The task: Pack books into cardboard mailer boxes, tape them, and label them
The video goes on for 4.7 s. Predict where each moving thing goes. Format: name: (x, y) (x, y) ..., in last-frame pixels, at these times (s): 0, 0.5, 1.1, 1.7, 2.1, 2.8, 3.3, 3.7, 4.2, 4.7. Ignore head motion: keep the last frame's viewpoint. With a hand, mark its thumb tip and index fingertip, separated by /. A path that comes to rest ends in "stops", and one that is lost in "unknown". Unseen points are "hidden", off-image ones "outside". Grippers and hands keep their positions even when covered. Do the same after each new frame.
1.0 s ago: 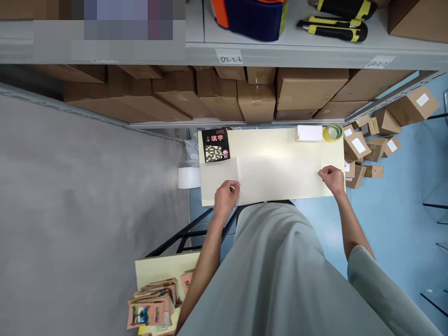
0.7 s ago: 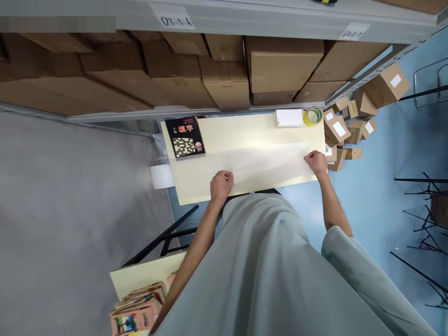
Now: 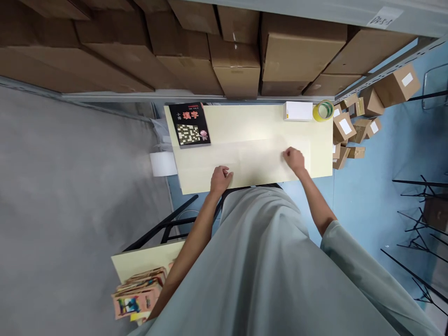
black crossword puzzle book: (190, 124) (190, 124) (190, 124) (194, 123) (225, 125) (290, 152) stops
translucent white wrapping sheet: (249, 161) (247, 160) (247, 163) (244, 161) (244, 161) (244, 161) (244, 161) (244, 161) (244, 161) (238, 161)
left hand: (231, 173)/(229, 170) (222, 167)/(225, 172) (188, 154)/(191, 154) (178, 128)/(180, 127) (202, 130)/(205, 127) (281, 157)/(279, 157) (280, 158)/(277, 159) (279, 158)/(277, 156) (282, 158)/(278, 157) (290, 164)/(292, 157)
right hand: (286, 153)/(285, 155) (234, 164)/(236, 164) (219, 154)/(225, 156) (210, 141)/(212, 143) (224, 134)/(228, 133) (298, 157)/(298, 159) (299, 157)/(299, 159) (300, 158)/(300, 160) (306, 156)/(303, 158) (303, 155)/(302, 156)

